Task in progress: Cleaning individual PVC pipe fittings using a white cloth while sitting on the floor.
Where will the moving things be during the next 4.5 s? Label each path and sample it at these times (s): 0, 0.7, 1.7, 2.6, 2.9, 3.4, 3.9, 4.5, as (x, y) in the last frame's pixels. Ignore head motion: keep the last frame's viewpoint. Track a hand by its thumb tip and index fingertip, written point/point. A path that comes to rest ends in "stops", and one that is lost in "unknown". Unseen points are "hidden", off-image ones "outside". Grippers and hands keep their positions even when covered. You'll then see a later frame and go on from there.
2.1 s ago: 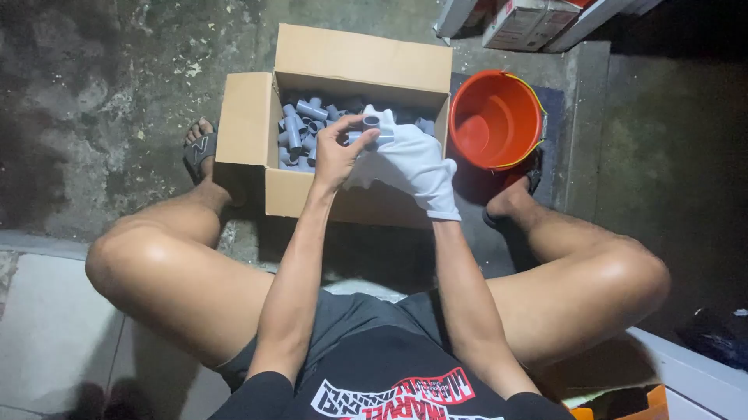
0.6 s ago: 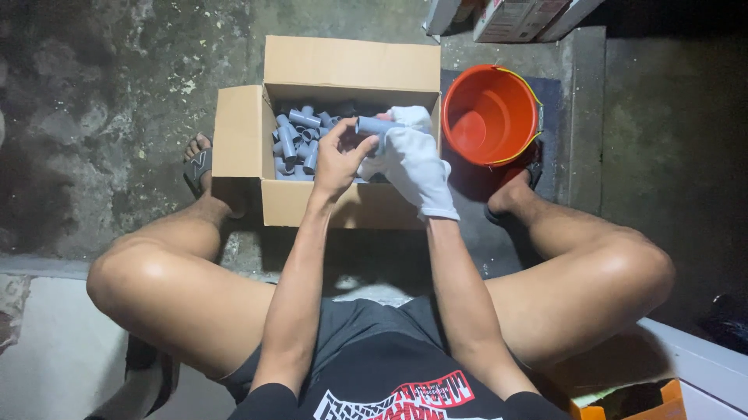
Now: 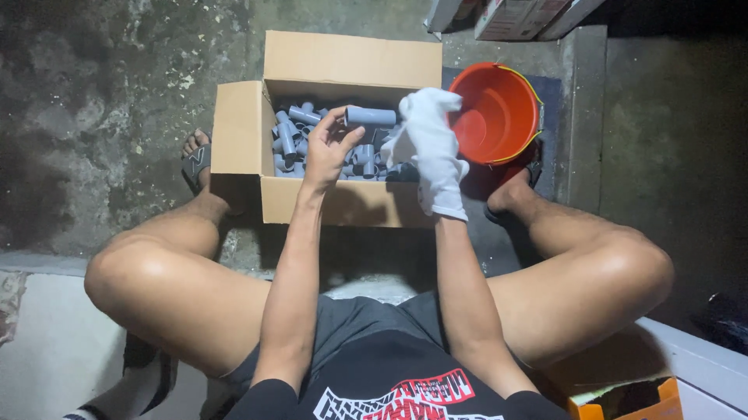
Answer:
white cloth: (430, 146) (407, 147) (422, 149) (413, 147) (414, 148) (417, 141) (419, 147) (406, 146)
gray PVC tee fitting: (370, 118) (368, 118) (383, 114) (387, 112) (385, 108) (389, 115) (387, 121) (370, 124)
left hand: (365, 130)/(359, 109) (370, 118)/(364, 107) (378, 123)/(368, 101) (374, 118)/(383, 130) (381, 120)/(375, 102) (391, 143)/(374, 110) (382, 130)/(375, 112) (370, 111)/(373, 116)
right hand: (382, 140)/(374, 121) (384, 119)/(382, 105) (388, 134)/(391, 111) (380, 130)/(384, 117) (376, 122)/(381, 113) (381, 111)/(388, 103) (383, 126)/(389, 117) (372, 124)/(376, 117)

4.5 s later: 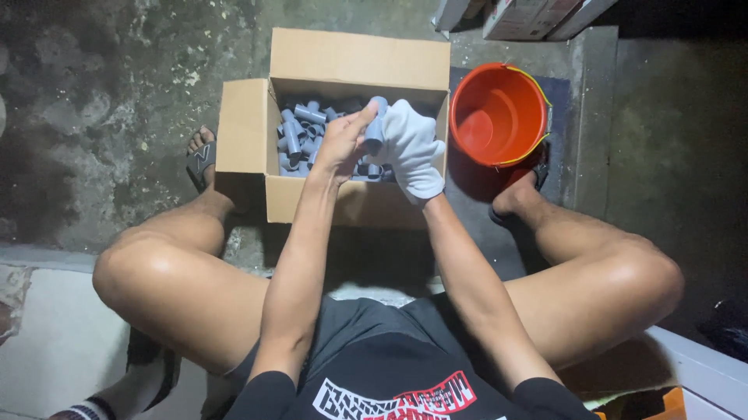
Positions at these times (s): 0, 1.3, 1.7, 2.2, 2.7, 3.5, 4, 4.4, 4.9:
white cloth: (411, 146) (416, 150) (406, 148) (380, 150) (407, 100) (396, 147) (415, 108) (396, 141) (394, 150)
gray PVC tee fitting: (375, 124) (395, 116) (359, 91) (382, 81) (376, 109) (387, 115) (368, 104) (379, 111) (381, 105)
left hand: (375, 111)/(379, 115) (397, 131)/(385, 110) (367, 100)/(350, 95) (380, 88)/(369, 82) (383, 128)/(374, 107) (381, 129)/(382, 107) (366, 117)/(360, 100) (379, 124)/(374, 103) (375, 127)/(374, 107)
right hand: (378, 123)/(381, 116) (384, 127)/(383, 125) (382, 131)/(381, 122) (393, 171)/(383, 158) (397, 116)/(397, 143) (405, 104)/(391, 118) (419, 108)/(422, 115) (422, 93)/(402, 89) (420, 101)/(390, 96)

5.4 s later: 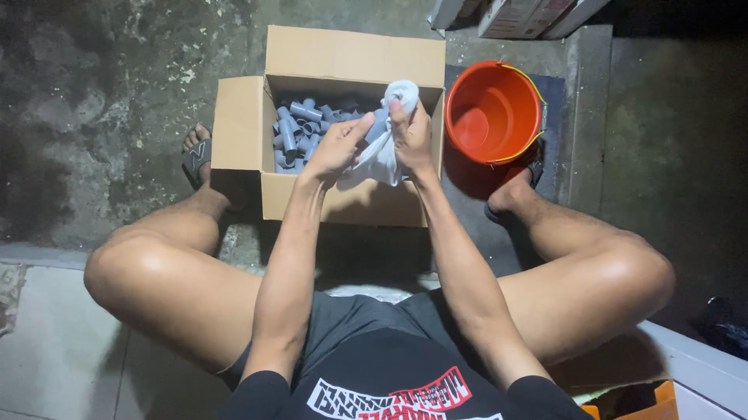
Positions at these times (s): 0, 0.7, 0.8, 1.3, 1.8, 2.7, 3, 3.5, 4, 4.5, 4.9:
white cloth: (386, 142) (384, 128) (386, 127) (391, 127) (400, 102) (374, 126) (373, 127) (376, 130) (372, 124) (382, 131) (364, 155)
gray PVC tee fitting: (379, 123) (372, 108) (375, 105) (374, 105) (354, 100) (350, 100) (353, 100) (347, 97) (336, 94) (348, 96) (346, 97)
left hand: (370, 119)/(373, 139) (370, 116)/(371, 109) (377, 122)/(372, 100) (369, 116)/(369, 96) (341, 99)/(348, 94) (340, 104)/(343, 94) (342, 107)/(335, 88) (339, 108)/(331, 80) (337, 110)/(313, 76) (341, 119)/(331, 76) (347, 110)/(332, 75)
right hand: (393, 100)/(389, 110) (390, 102)/(384, 99) (394, 96)/(390, 104) (393, 98)/(387, 107) (385, 108)/(390, 104) (369, 118)/(378, 99) (378, 116)/(377, 102) (378, 115)/(380, 104) (355, 125)/(364, 102) (376, 119)/(377, 104) (373, 125)/(372, 115)

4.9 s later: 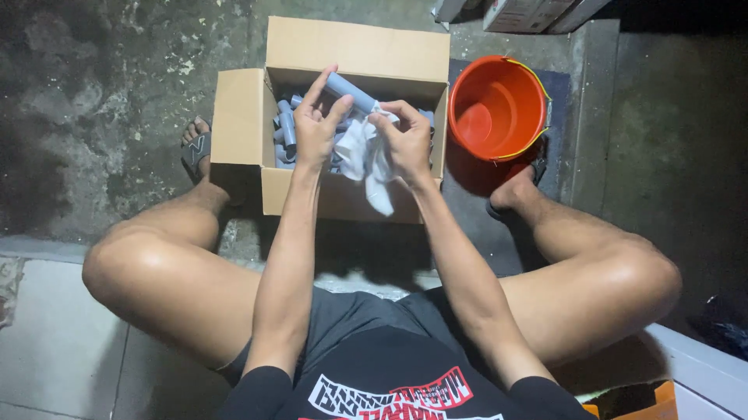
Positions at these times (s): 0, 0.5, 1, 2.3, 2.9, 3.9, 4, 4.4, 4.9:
white cloth: (367, 152) (367, 166) (378, 124) (379, 131) (380, 134) (391, 122) (392, 125) (374, 143) (375, 145)
gray PVC tee fitting: (349, 93) (353, 96) (361, 97) (357, 110) (363, 99) (359, 110) (360, 110) (354, 107) (353, 103)
left hand: (351, 106)/(336, 70) (355, 112)/(339, 70) (365, 114)/(356, 93) (356, 123)/(362, 98) (362, 117)/(349, 90) (357, 123)/(350, 99) (359, 123)/(349, 96) (350, 119)/(339, 95) (346, 112)/(341, 83)
right hand: (376, 122)/(376, 112) (381, 119)/(377, 116) (376, 119)/(379, 100) (384, 117)/(380, 105) (383, 123)/(390, 110) (392, 111)/(396, 98) (386, 117)/(386, 106) (379, 124)/(378, 108) (376, 129)/(377, 117)

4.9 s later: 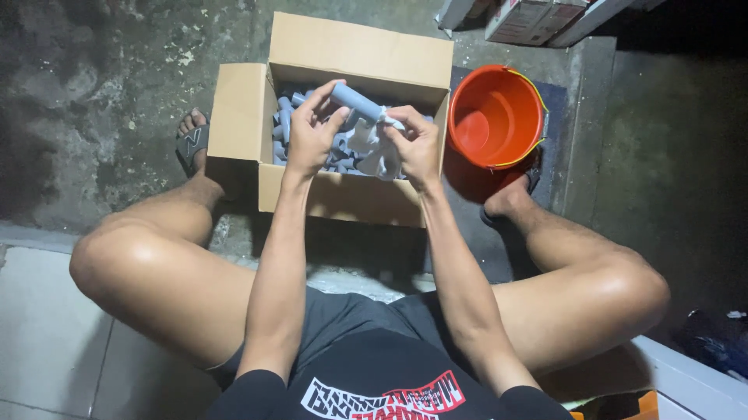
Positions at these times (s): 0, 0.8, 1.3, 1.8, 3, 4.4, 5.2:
white cloth: (376, 146) (384, 134) (366, 164) (340, 149) (368, 133) (350, 115) (364, 121)
gray PVC tee fitting: (356, 103) (365, 125) (375, 121) (497, 130) hidden (464, 130) (464, 130)
gray PVC tee fitting: hidden hidden hidden hidden (418, 91) (374, 113) (384, 106)
left hand: (349, 111)/(345, 82) (360, 129)/(358, 114) (367, 136)/(369, 132) (329, 133)/(326, 124) (346, 127)/(335, 117) (367, 122)/(360, 117) (370, 117)/(365, 125)
right hand: (377, 130)/(379, 117) (383, 120)/(383, 106) (377, 130)/(390, 111) (502, 123)/(518, 118) (432, 95)/(432, 81) (390, 124)/(378, 97) (396, 121)/(390, 85)

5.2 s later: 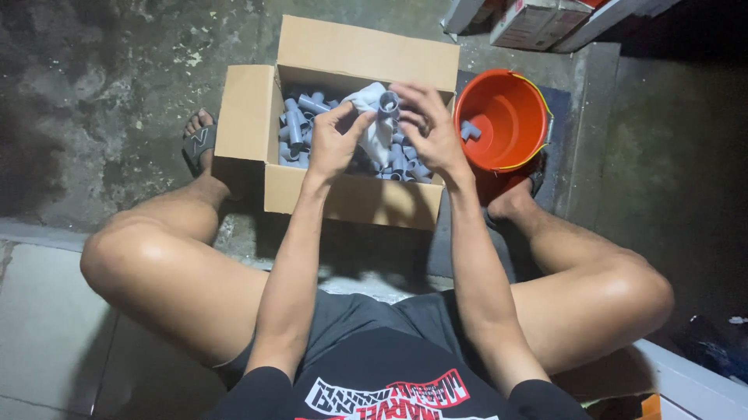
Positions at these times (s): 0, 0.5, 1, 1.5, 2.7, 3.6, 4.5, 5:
white cloth: (369, 121) (364, 134) (367, 140) (376, 123) (354, 111) (358, 121) (374, 130) (371, 139)
gray PVC tee fitting: (389, 106) (391, 104) (392, 104) (392, 96) (349, 122) (363, 117) (395, 106) (395, 113)
left hand: (375, 118)/(370, 125) (371, 119)/(354, 116) (366, 114)/(366, 101) (380, 124)/(386, 109) (341, 101)/(343, 94) (356, 108)/(360, 103) (378, 129)/(378, 113) (369, 129)/(382, 116)
right hand: (401, 122)/(395, 86) (394, 107)/(394, 101) (390, 118)/(392, 92) (391, 108)/(400, 90) (365, 134)/(356, 115) (360, 130)/(365, 105) (392, 125)/(405, 83) (391, 116)/(404, 98)

